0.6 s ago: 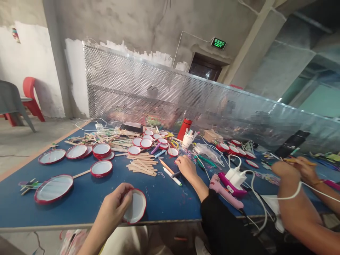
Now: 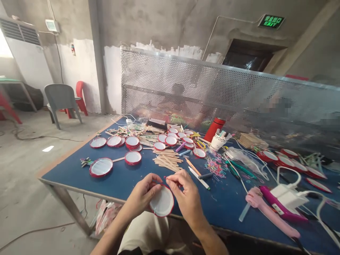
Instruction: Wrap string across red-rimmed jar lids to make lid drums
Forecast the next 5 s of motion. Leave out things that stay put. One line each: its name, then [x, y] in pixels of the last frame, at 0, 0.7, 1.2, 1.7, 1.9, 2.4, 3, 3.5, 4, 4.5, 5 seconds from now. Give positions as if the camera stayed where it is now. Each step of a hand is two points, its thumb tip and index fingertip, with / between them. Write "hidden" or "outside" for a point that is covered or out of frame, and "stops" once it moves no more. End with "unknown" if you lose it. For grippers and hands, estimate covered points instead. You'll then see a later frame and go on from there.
red-rimmed white jar lid: [161, 200] [160, 208] [161, 199] [160, 199] [159, 200] [159, 196] [160, 195] [159, 199] [161, 196] stops
red rubber band: [166, 180] [167, 186] [167, 195] [166, 192] [161, 190] [157, 194] [159, 198] [159, 193] [162, 188] stops
left hand: [161, 183]/[162, 184] [163, 189]/[162, 194] [157, 183]/[159, 187] [157, 185]/[159, 189] [158, 186]/[160, 189] [153, 182]/[156, 184] [154, 182]/[157, 182] [156, 188]/[156, 189] [158, 191]/[159, 185] [156, 189]/[159, 188] [155, 193]/[159, 190]
right hand: [171, 177]/[168, 181] [174, 177]/[172, 183] [172, 209]/[167, 215] [168, 200]/[163, 203] [162, 193]/[158, 196] [161, 201]/[158, 204] [168, 216]/[164, 209] [164, 183]/[162, 185] [165, 187]/[164, 183] [166, 185]/[164, 190] [169, 181]/[167, 187]

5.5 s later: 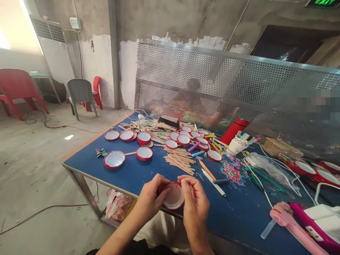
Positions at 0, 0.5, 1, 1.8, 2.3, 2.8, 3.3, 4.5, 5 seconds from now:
red-rimmed white jar lid: [173, 196] [177, 197] [176, 200] [176, 199] [175, 198] [175, 199] [172, 202] [172, 203] [178, 209]
red rubber band: [176, 190] [178, 197] [178, 199] [177, 198] [175, 198] [175, 198] hidden hidden hidden
left hand: [168, 186]/[169, 187] [168, 183]/[168, 182] [171, 190]/[171, 187] [167, 190]/[170, 188] [167, 188]/[168, 188] [165, 188]/[170, 186] [169, 187]/[169, 187] [170, 194]/[170, 192] [166, 202]/[170, 204]
right hand: [185, 180]/[182, 183] [186, 188]/[181, 188] [184, 188]/[178, 187] [184, 187]/[178, 186] [182, 190]/[177, 186] [182, 190]/[178, 186] [180, 191]/[173, 187] [178, 189]/[171, 188] [181, 193]/[173, 190]

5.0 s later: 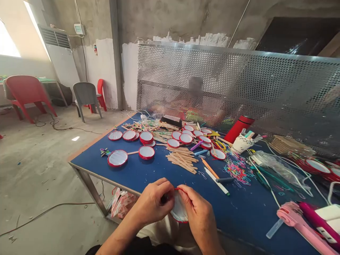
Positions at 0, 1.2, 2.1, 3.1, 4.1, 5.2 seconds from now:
red-rimmed white jar lid: [180, 205] [182, 205] [172, 191] [172, 195] [171, 197] [170, 198]
left hand: [167, 199]/[171, 201] [171, 198]/[171, 197] [171, 184]/[168, 188] [168, 190]/[167, 195] [168, 198]/[167, 189] [171, 192]/[167, 189]
right hand: [182, 190]/[174, 187] [185, 196]/[178, 188] [183, 187]/[182, 182] [177, 180]/[174, 185] [177, 187]/[172, 188] [176, 188]/[169, 189]

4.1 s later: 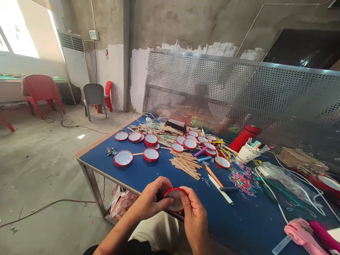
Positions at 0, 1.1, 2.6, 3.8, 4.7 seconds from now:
red-rimmed white jar lid: [175, 200] [173, 201] [173, 202] [178, 193] [177, 198]
left hand: [172, 201]/[171, 191] [176, 195]/[170, 192] [177, 200]/[166, 192] [173, 193]/[174, 173] [171, 188]/[177, 184]
right hand: [182, 190]/[176, 191] [180, 191]/[173, 192] [179, 191]/[172, 193] [185, 192]/[182, 193] [180, 201]/[175, 197]

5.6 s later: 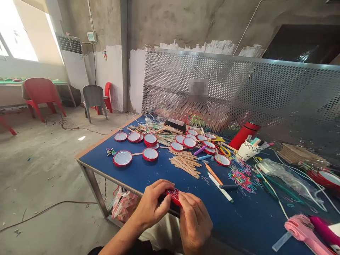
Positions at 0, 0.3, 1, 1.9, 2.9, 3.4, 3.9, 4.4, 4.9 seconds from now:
red-rimmed white jar lid: [175, 198] [174, 198] [176, 199] [185, 190] [184, 190] [173, 194] [171, 191] [172, 191] [171, 199]
left hand: [171, 193]/[177, 191] [172, 193]/[178, 191] [173, 191]/[180, 191] [173, 195]/[173, 176] [172, 197]/[178, 178] [177, 184]/[173, 187] [176, 182]/[171, 185] [176, 182]/[172, 185] [177, 189]/[172, 189]
right hand: [180, 202]/[176, 195] [181, 202]/[176, 195] [183, 203]/[177, 197] [191, 186]/[189, 188] [191, 187]/[189, 188] [181, 186]/[179, 183] [248, 166]/[251, 167] [247, 165]/[249, 164] [190, 181]/[188, 181]

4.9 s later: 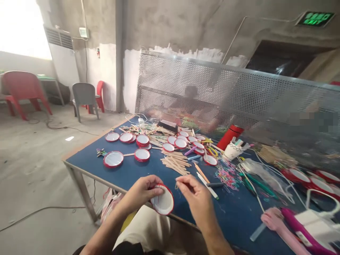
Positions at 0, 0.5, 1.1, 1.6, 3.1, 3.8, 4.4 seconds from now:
red-rimmed white jar lid: [162, 199] [161, 200] [159, 200] [159, 200] [164, 209] [164, 200] [165, 201]
yellow rubber band: [177, 186] [161, 184] [165, 185] [163, 186] [169, 187] [172, 195] [165, 194]
left hand: [168, 189]/[163, 189] [164, 189]/[161, 189] [162, 189]/[161, 183] [160, 189]/[158, 190] [165, 199]/[164, 198] [167, 188]/[162, 189] [163, 191]/[162, 192]
right hand: [180, 181]/[178, 181] [164, 183]/[162, 185] [166, 181]/[165, 185] [166, 181]/[165, 188] [175, 177]/[175, 184] [175, 206]/[172, 207] [167, 205]/[163, 200]

